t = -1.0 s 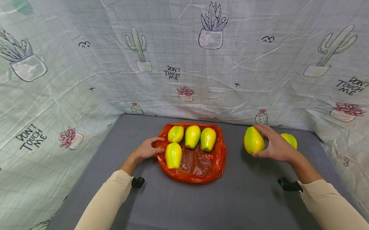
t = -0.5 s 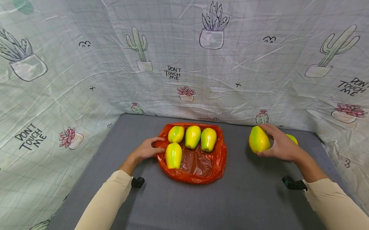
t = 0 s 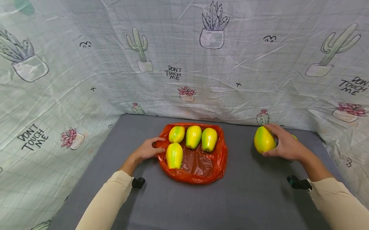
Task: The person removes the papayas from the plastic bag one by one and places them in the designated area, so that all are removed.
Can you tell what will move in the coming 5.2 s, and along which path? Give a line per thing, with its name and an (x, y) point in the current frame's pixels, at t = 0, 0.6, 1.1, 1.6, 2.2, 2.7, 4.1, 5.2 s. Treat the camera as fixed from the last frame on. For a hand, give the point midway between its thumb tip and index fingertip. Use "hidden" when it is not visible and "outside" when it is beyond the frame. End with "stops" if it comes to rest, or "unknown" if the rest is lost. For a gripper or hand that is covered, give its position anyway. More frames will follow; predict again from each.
right hand: (262, 140) (265, 140) (265, 140) (264, 141) (264, 143) (264, 144) (260, 143) (240, 145)

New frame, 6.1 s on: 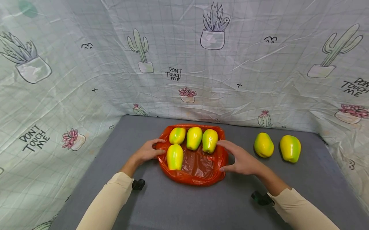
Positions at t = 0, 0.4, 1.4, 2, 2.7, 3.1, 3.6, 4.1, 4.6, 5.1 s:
yellow-green papaya: (175, 157) (175, 157) (175, 157) (174, 158) (174, 160) (174, 162) (177, 162) (188, 158) (200, 152) (210, 148)
right hand: (217, 156) (207, 159) (183, 163) (174, 159) (174, 160) (173, 162) (176, 163) (185, 158) (197, 153) (207, 149)

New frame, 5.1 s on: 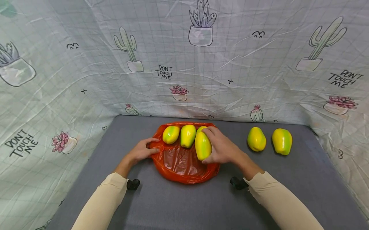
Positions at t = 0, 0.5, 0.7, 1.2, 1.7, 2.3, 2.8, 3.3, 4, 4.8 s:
yellow-green papaya: (203, 146) (213, 142) (216, 140) (222, 137) (227, 135) (232, 134) (235, 134) stops
right hand: (200, 147) (210, 142) (213, 141) (220, 138) (225, 135) (228, 134) (233, 134) (235, 133) stops

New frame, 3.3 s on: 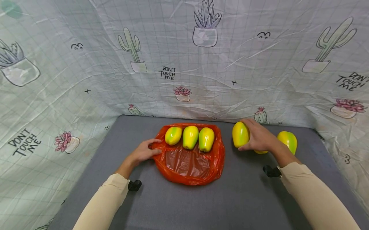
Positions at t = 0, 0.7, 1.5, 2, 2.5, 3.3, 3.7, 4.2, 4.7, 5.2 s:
right hand: (239, 135) (239, 135) (239, 136) (239, 136) (239, 137) (239, 138) (239, 137) (234, 137) (228, 140) (222, 142)

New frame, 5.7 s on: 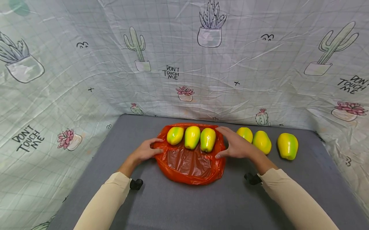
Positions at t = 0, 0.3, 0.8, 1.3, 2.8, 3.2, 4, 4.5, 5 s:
yellow-green papaya: (208, 140) (208, 140) (207, 140) (207, 140) (221, 149) (226, 151) (238, 156) (248, 159) (257, 161)
right hand: (214, 142) (208, 141) (205, 139) (204, 139) (218, 149) (223, 151) (236, 156) (246, 159) (256, 161)

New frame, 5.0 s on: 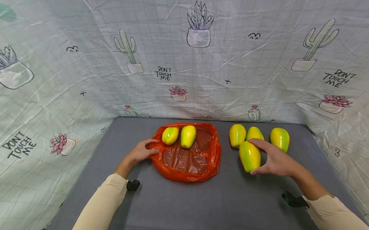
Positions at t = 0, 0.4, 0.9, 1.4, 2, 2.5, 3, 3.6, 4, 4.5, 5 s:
yellow-green papaya: (250, 157) (257, 158) (265, 158) (272, 160) (280, 162) (284, 164) (286, 167) stops
right hand: (249, 157) (255, 158) (263, 158) (270, 159) (280, 161) (283, 163) (285, 166) (286, 167) (287, 166) (286, 166) (287, 162)

